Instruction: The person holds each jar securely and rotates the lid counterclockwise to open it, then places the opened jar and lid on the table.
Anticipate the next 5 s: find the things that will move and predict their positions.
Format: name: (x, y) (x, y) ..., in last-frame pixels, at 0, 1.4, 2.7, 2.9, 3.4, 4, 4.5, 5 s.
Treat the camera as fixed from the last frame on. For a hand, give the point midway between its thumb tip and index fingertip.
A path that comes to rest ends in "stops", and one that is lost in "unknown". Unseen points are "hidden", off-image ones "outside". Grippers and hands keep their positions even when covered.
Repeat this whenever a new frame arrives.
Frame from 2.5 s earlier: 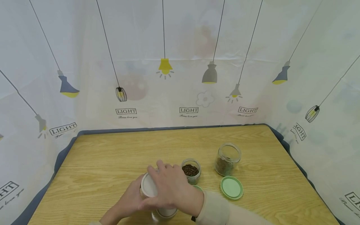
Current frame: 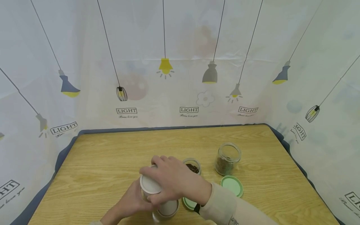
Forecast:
glass jar of coffee beans: (146, 193) (149, 188) (132, 180) (130, 179) stops
white jar lid: (151, 182) (164, 177) (160, 197) (155, 201) (151, 211) (141, 213) stops
left hand: (161, 185) (158, 184) (140, 177) (138, 176) stops
right hand: (149, 181) (160, 174) (153, 193) (150, 197) (146, 205) (139, 209) (143, 211) (143, 210)

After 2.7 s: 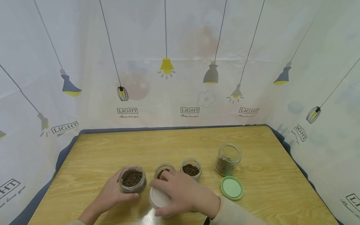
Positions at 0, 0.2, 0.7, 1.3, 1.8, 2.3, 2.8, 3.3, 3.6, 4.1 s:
glass jar of coffee beans: (132, 179) (131, 179) (129, 178) (128, 178) (128, 178) (129, 179) (132, 178) (136, 182) (138, 184) (138, 185)
white jar lid: (161, 197) (156, 201) (152, 211) (141, 213) stops
right hand: (154, 193) (150, 197) (147, 205) (140, 209) (143, 211) (143, 210) (150, 203) (167, 196) (175, 192) (181, 188)

